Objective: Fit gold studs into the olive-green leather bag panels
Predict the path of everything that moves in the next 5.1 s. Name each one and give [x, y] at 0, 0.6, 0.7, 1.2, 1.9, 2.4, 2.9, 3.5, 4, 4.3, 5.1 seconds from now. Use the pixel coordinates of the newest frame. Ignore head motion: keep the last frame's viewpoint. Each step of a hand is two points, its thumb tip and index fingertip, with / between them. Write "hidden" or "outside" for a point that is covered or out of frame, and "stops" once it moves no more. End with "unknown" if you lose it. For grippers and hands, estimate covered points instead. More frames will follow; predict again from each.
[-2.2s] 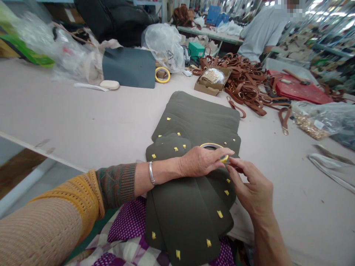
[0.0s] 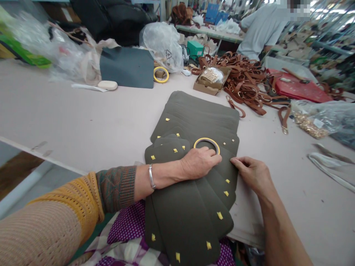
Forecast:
yellow tape roll: [207, 149] [208, 149] [209, 149] [209, 147] [209, 148] [203, 138] [200, 138] [200, 139] [197, 139] [200, 138] [206, 145]
left hand: [214, 162]/[214, 163] [213, 162]/[215, 163] [215, 162]/[216, 162] [218, 158]/[223, 157] [219, 159]/[218, 157] [214, 147]/[213, 149] [212, 148]/[212, 149] [207, 150]/[209, 150] [205, 149]/[208, 150] [208, 148]/[210, 150] [215, 157]/[218, 153]
right hand: [233, 160]/[232, 163] [233, 160]/[232, 160] [232, 160]/[231, 159] [230, 172]/[228, 172] [224, 161]/[222, 160] [217, 147]/[218, 148] [225, 147]/[227, 147] [222, 145]/[227, 142] [219, 144]/[219, 146] [219, 143]/[218, 145] [219, 157]/[218, 157]

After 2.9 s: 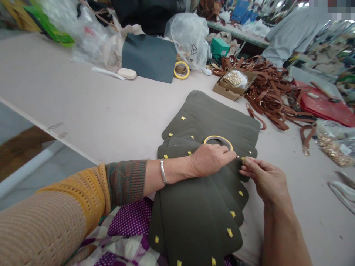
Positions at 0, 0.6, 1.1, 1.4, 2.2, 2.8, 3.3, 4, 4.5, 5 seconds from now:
yellow tape roll: [218, 146] [216, 146] [213, 145] [218, 146] [223, 153] [220, 151] [216, 149] [218, 149] [225, 155] [223, 155]
left hand: [231, 159]/[229, 159] [223, 158]/[225, 159] [221, 158]/[223, 159] [226, 157]/[226, 159] [233, 169]/[236, 164] [230, 164]/[229, 165] [224, 163]/[224, 164] [225, 162]/[228, 163] [235, 170]/[247, 161] [234, 172]/[233, 170]
right hand: [243, 159]/[244, 159] [240, 156]/[244, 153] [235, 154]/[234, 156] [237, 153]/[233, 154] [238, 170]/[236, 169] [236, 174]/[237, 174] [228, 173]/[228, 175] [229, 175]/[228, 175] [242, 177]/[241, 168] [240, 176]/[238, 175]

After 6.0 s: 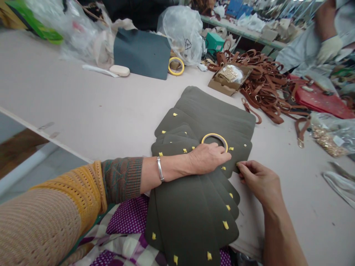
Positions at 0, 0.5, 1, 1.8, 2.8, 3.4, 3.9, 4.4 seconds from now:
yellow tape roll: [214, 144] [214, 143] [218, 145] [218, 147] [213, 142] [204, 139] [205, 139] [211, 141]
left hand: [220, 157]/[222, 158] [219, 157]/[222, 158] [227, 159]/[232, 158] [231, 163]/[228, 161] [221, 154]/[222, 156] [224, 157]/[221, 158] [224, 156]/[221, 159] [222, 157]/[219, 156]
right hand: [238, 163]/[238, 165] [241, 167]/[239, 168] [239, 172]/[235, 171] [235, 166]/[232, 165] [240, 152]/[241, 153] [251, 150]/[241, 158] [248, 154]/[239, 153] [250, 151]/[246, 151]

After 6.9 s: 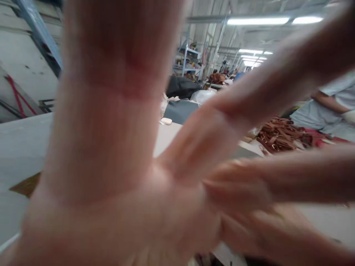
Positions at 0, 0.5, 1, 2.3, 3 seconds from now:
stack of olive-green leather panels with yellow tabs: hidden hidden hidden [256, 212] [249, 204]

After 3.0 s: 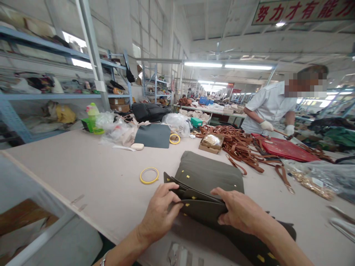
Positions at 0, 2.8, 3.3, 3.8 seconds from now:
stack of olive-green leather panels with yellow tabs: [223, 218] hidden [245, 237] [246, 253]

